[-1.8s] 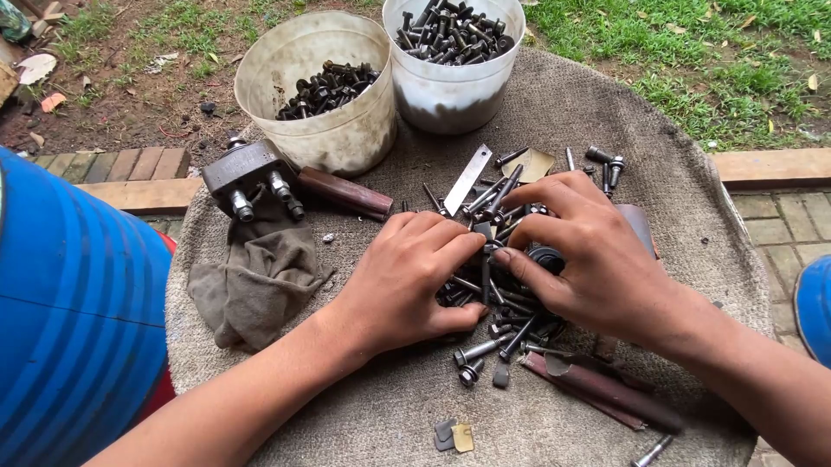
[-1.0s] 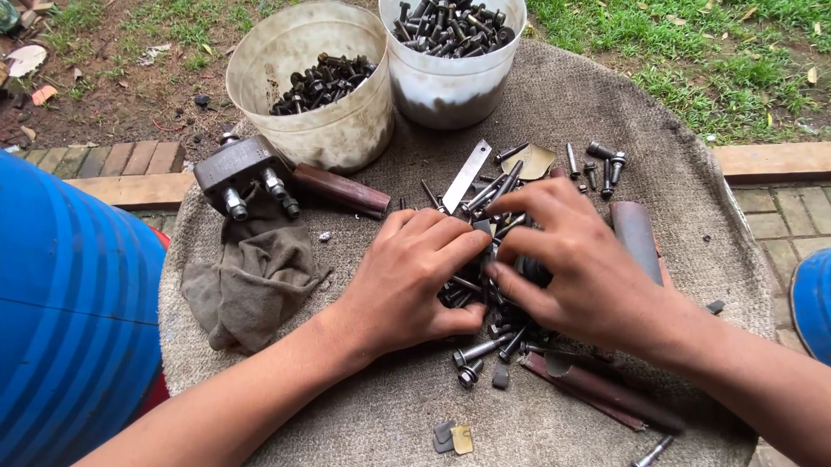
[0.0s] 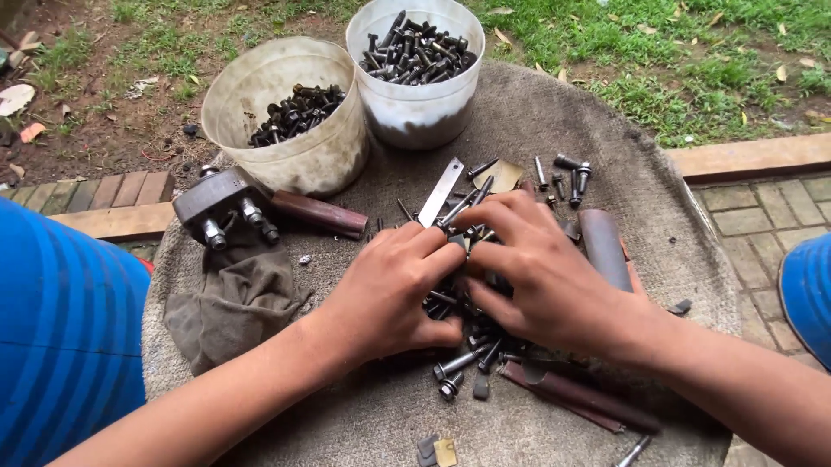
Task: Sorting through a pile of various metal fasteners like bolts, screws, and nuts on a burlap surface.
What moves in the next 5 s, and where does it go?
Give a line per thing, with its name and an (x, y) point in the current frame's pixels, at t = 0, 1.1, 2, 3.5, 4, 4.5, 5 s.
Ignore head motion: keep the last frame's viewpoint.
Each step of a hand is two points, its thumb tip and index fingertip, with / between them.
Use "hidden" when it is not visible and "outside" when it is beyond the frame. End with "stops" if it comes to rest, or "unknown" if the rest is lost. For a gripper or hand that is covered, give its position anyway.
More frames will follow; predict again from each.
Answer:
right hand: (461, 283)/(466, 267) (466, 269)/(483, 260) (461, 285)/(483, 278) (462, 279)/(482, 274) (463, 280)/(478, 276) (463, 286)/(471, 274) (463, 274)/(469, 265)

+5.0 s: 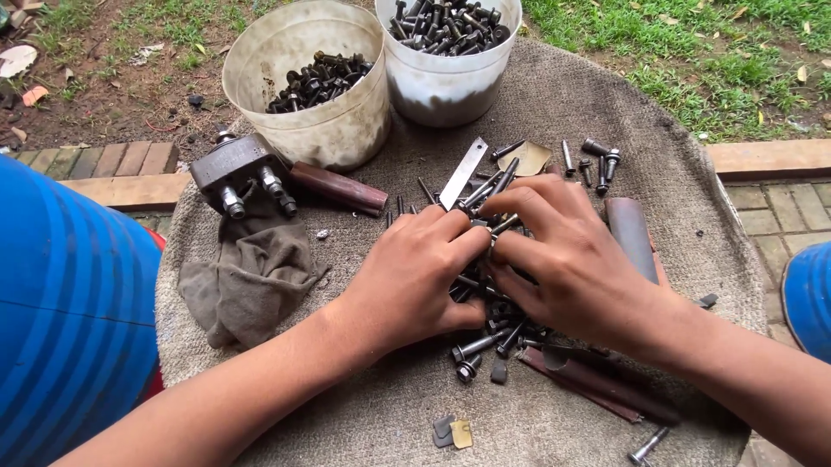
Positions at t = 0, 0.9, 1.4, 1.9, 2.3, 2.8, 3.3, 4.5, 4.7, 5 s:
right hand: (488, 259)/(495, 250) (494, 248)/(514, 240) (502, 246)/(523, 243) (497, 249)/(516, 249) (484, 252)/(498, 257) (487, 247)/(501, 253) (485, 250)/(505, 259) (487, 253)/(498, 251) (489, 250)/(505, 252) (479, 276)/(490, 266)

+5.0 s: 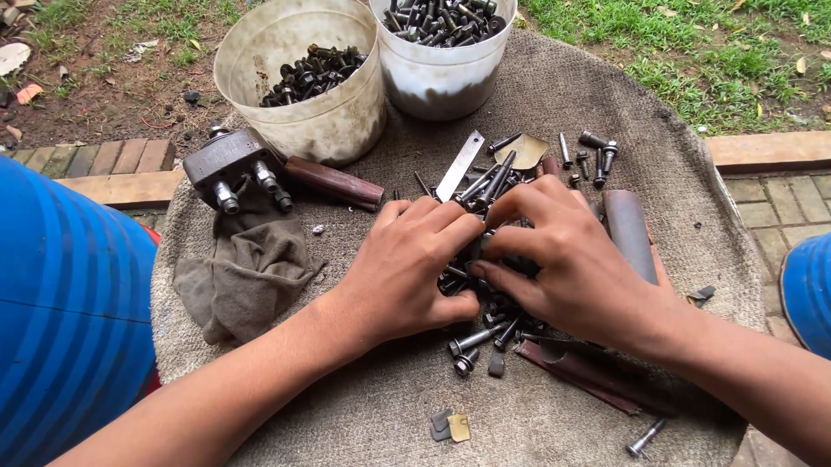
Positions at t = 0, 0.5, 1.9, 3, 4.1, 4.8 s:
left hand: (476, 297)/(470, 246) (475, 298)/(478, 240) (476, 297)/(480, 230) (476, 294)/(471, 247) stops
right hand: (474, 268)/(485, 258) (477, 268)/(499, 259) (479, 263)/(496, 255) (485, 245)/(505, 246) stops

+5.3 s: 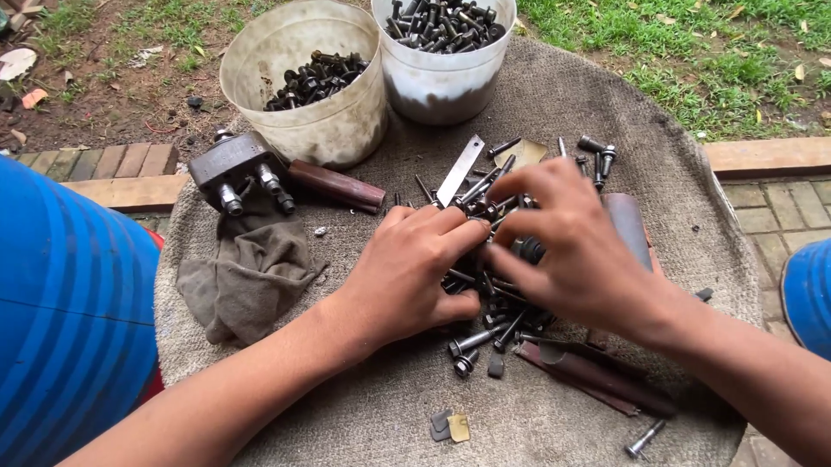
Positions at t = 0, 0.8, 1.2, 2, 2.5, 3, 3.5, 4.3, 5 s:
right hand: (483, 252)/(503, 250) (481, 250)/(502, 249) (487, 249)/(501, 250) (476, 267)/(489, 256) (476, 262)/(491, 256) (474, 265)/(486, 255) (479, 257)/(494, 251) (479, 242)/(492, 243) (478, 251)/(494, 250)

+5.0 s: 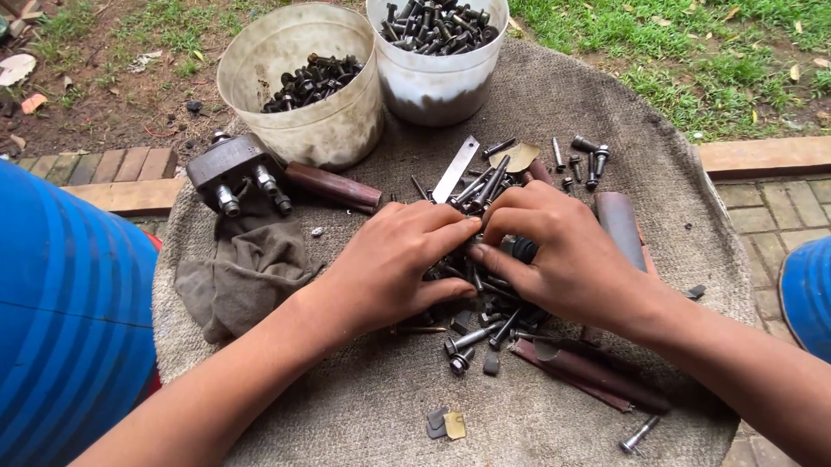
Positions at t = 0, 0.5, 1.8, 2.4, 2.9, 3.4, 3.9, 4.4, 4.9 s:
right hand: (473, 250)/(488, 249) (480, 241)/(497, 241) (471, 268)/(488, 264) (473, 250)/(492, 253) (472, 259)/(490, 261) (474, 252)/(490, 258) (477, 245)/(496, 249) (478, 241)/(500, 249) (479, 250)/(496, 256)

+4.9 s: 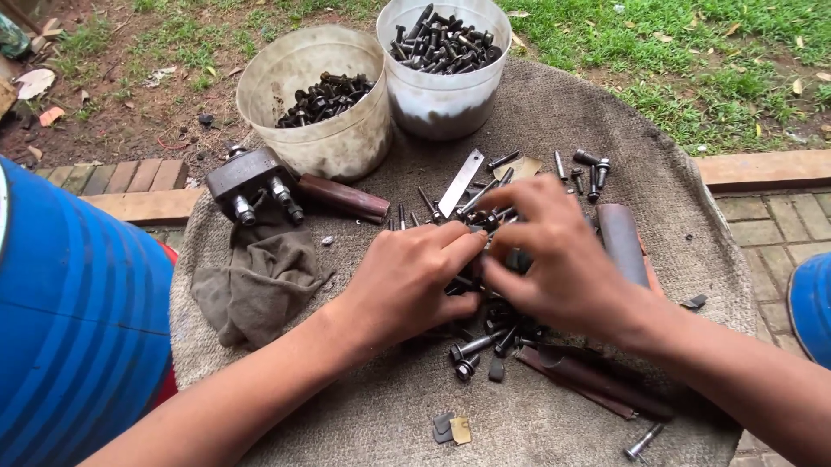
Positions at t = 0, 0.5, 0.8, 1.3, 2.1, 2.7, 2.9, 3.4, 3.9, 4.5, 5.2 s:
left hand: (471, 293)/(475, 246) (470, 292)/(469, 254) (473, 291)/(481, 240) (476, 295)/(479, 240) (473, 297)/(483, 230) (473, 297)/(483, 230) (466, 295)/(485, 235) (468, 291)/(483, 231) (466, 292)/(483, 232) (467, 293)/(478, 237) (473, 295)/(482, 227)
right hand: (483, 259)/(499, 265) (477, 274)/(484, 267) (482, 261)/(496, 261) (478, 273)/(485, 261) (481, 254)/(495, 250) (481, 254)/(495, 250) (476, 262)/(475, 248) (475, 273)/(476, 257) (476, 268)/(475, 254) (474, 271)/(469, 257) (483, 250)/(501, 248)

